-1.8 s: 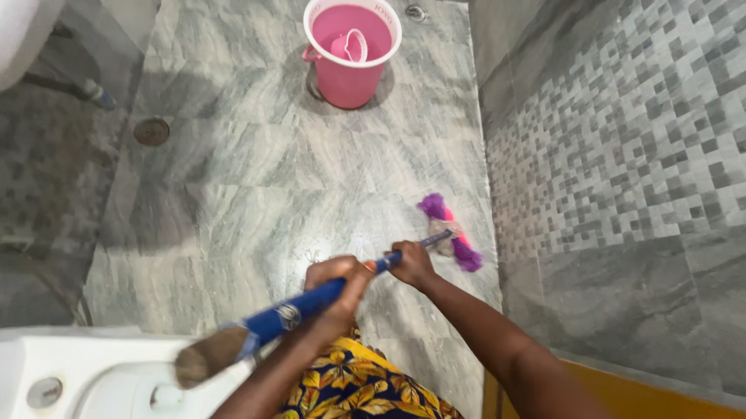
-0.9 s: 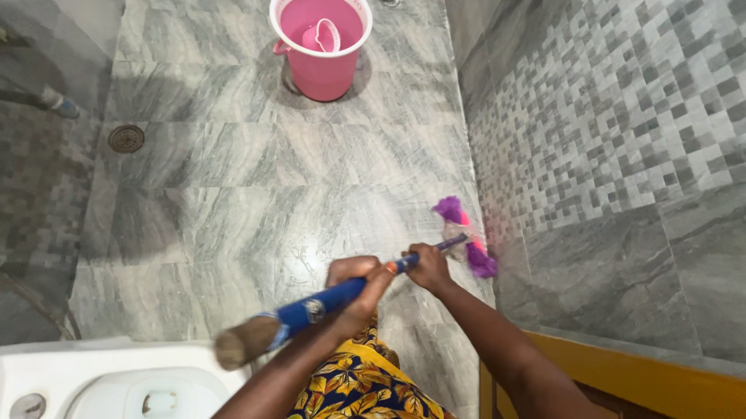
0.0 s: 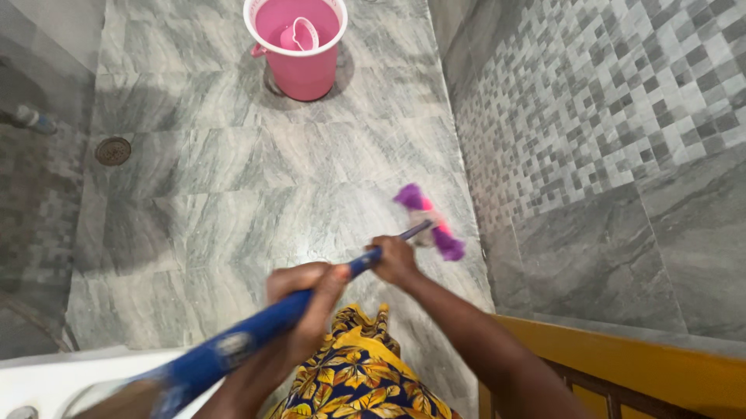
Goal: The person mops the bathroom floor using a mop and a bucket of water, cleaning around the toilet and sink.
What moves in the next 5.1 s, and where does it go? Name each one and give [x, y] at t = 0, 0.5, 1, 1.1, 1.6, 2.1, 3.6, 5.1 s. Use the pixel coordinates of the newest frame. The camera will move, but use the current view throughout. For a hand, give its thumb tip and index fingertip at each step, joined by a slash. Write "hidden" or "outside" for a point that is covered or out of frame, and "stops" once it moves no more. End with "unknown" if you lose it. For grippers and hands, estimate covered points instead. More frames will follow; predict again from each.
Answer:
blue-handled mop with purple and pink head: [366, 261] [295, 286] [364, 257] [385, 259] [258, 313] [366, 256] [324, 311] [201, 353]
left hand: [342, 268]/[328, 310] [229, 294]/[219, 347] [333, 259]/[330, 296] [363, 262]/[355, 297] [131, 333]/[142, 368] [331, 261]/[323, 296] [272, 337]/[259, 378] outside
right hand: [364, 254]/[372, 255] [303, 289]/[310, 284] [368, 253]/[374, 252] [383, 251]/[393, 253] [270, 312]/[275, 309] [377, 253]/[381, 255] [339, 297]/[346, 298] [239, 326]/[242, 324]

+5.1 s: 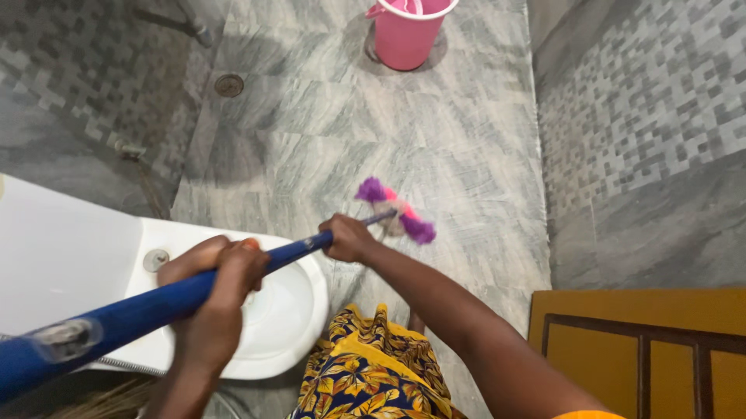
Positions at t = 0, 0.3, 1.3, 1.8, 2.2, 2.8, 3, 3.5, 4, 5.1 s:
blue-handled mop with purple and pink head: [317, 242] [313, 251] [432, 281] [387, 315] [466, 289] [381, 322] [433, 289] [452, 293] [453, 256] [381, 273]
left hand: [248, 243]/[255, 279] [255, 256]/[255, 296] [417, 299]/[418, 327] [320, 364]/[325, 397] [462, 308]/[457, 338] [290, 388]/outside [405, 316]/[411, 341] [441, 331]/[433, 350] [438, 282]/[443, 307] [351, 334]/[365, 354]
right hand: [326, 245]/[329, 244] [320, 250]/[327, 250] [423, 277]/[427, 272] [373, 318]/[376, 317] [443, 281]/[457, 284] [373, 322]/[378, 322] [419, 283]/[428, 287] [428, 285]/[439, 293] [433, 247]/[443, 251] [365, 273]/[379, 270]

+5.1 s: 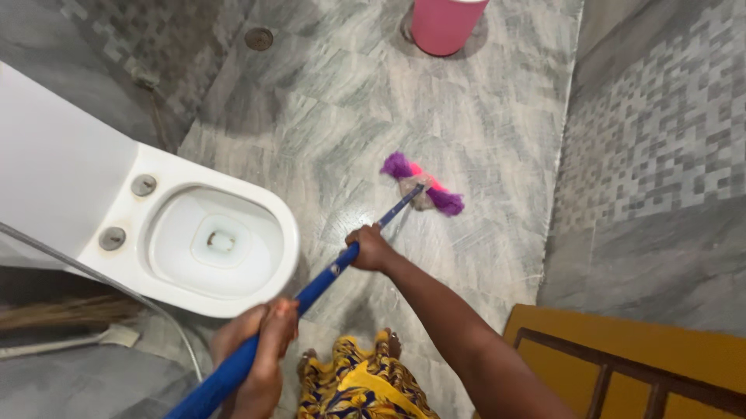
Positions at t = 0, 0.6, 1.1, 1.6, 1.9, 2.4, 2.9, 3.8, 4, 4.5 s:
blue-handled mop with purple and pink head: [346, 257] [295, 275] [251, 304] [306, 275] [322, 270] [336, 307] [363, 295] [413, 297] [417, 314] [472, 300]
left hand: [282, 306]/[294, 330] [205, 336]/[220, 349] [95, 359]/[122, 384] [211, 315]/[231, 315] [245, 297]/[251, 330] [249, 337]/[253, 364] [306, 288]/[294, 333] [408, 260]/[380, 310] [424, 270]/[385, 321] [488, 301]/[461, 333]
right hand: [340, 257]/[354, 257] [298, 276]/[306, 273] [266, 308]/[269, 304] [314, 270]/[324, 270] [332, 267]/[340, 266] [340, 303]/[347, 305] [360, 292]/[367, 295] [398, 292]/[401, 298] [394, 305]/[401, 314] [448, 273]/[456, 292]

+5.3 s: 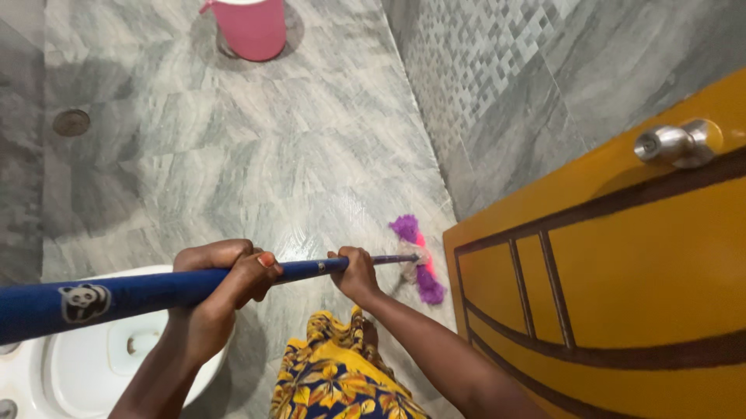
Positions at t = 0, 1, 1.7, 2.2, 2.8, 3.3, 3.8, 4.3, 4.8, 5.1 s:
blue-handled mop with purple and pink head: [331, 264] [351, 292] [290, 266] [221, 319] [240, 275] [213, 331] [272, 281] [255, 365] [225, 399] outside
left hand: [265, 255]/[259, 295] [299, 286]/[284, 319] [216, 303]/[226, 321] [97, 408]/outside [161, 326]/[152, 363] outside [218, 349]/[238, 366] outside outside outside
right hand: [328, 254]/[344, 269] [344, 281]/[359, 296] [301, 264]/[309, 262] [245, 315]/[257, 310] [256, 262]/[277, 258] [246, 318]/[256, 313] [274, 279]/[293, 272] [263, 353]/[275, 348] [244, 377]/[258, 360] outside

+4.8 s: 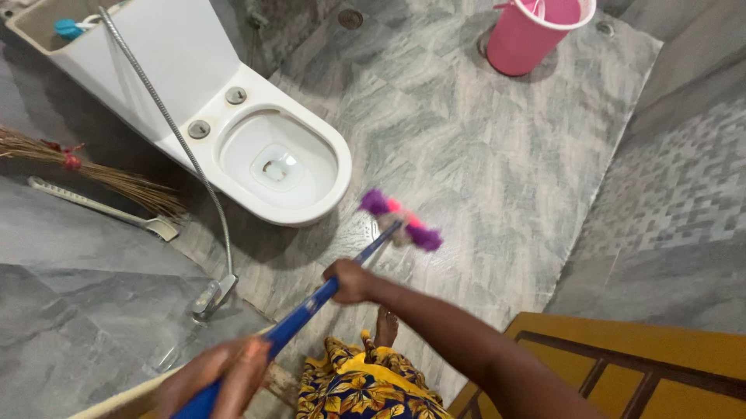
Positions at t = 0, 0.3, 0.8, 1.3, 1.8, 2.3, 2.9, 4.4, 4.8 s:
blue-handled mop with purple and pink head: [324, 292] [274, 323] [309, 273] [246, 332] [262, 300] [205, 329] [236, 307] [323, 325] [379, 307]
left hand: [253, 316]/[255, 329] [176, 350]/[178, 363] [251, 310]/[251, 343] outside [169, 355]/[181, 393] [48, 377]/outside [109, 339]/[109, 386] [264, 390]/outside [366, 360]/[379, 384]
right hand: [319, 293]/[335, 292] [292, 321]/[296, 322] [316, 269]/[333, 267] [270, 327]/[278, 324] [291, 292]/[295, 286] [249, 317]/[254, 319] [272, 303]/[275, 298] [336, 317]/[342, 314] [380, 287]/[384, 284]

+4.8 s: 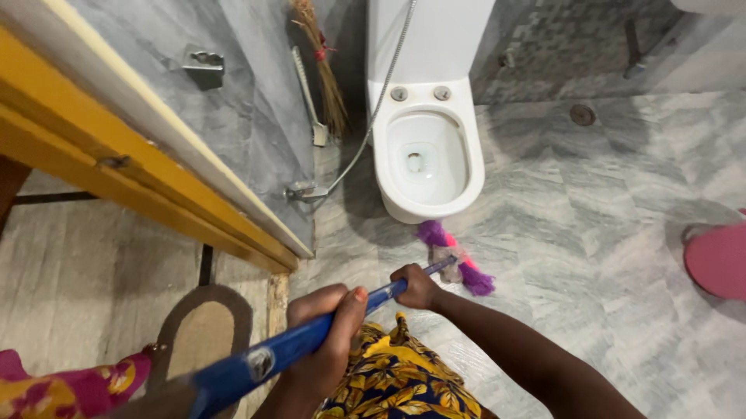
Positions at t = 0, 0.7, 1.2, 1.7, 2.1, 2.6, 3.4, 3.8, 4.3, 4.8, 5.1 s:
blue-handled mop with purple and pink head: [390, 291] [354, 348] [353, 307] [328, 204] [346, 134] [361, 92] outside outside [337, 80] [339, 99] outside
left hand: [360, 291]/[349, 316] [320, 402]/outside [314, 341]/[336, 364] [305, 160]/[308, 188] [331, 7]/[333, 30] outside outside outside outside outside/[402, 13] outside
right hand: [397, 290]/[402, 291] [352, 337]/[359, 333] [350, 307]/[357, 305] [328, 217]/[330, 214] [340, 171]/[352, 169] [335, 120]/[339, 115] [362, 133]/[358, 119] [341, 124]/[334, 107] [334, 129]/[333, 119] [330, 122]/[331, 101] [320, 105]/[320, 85]

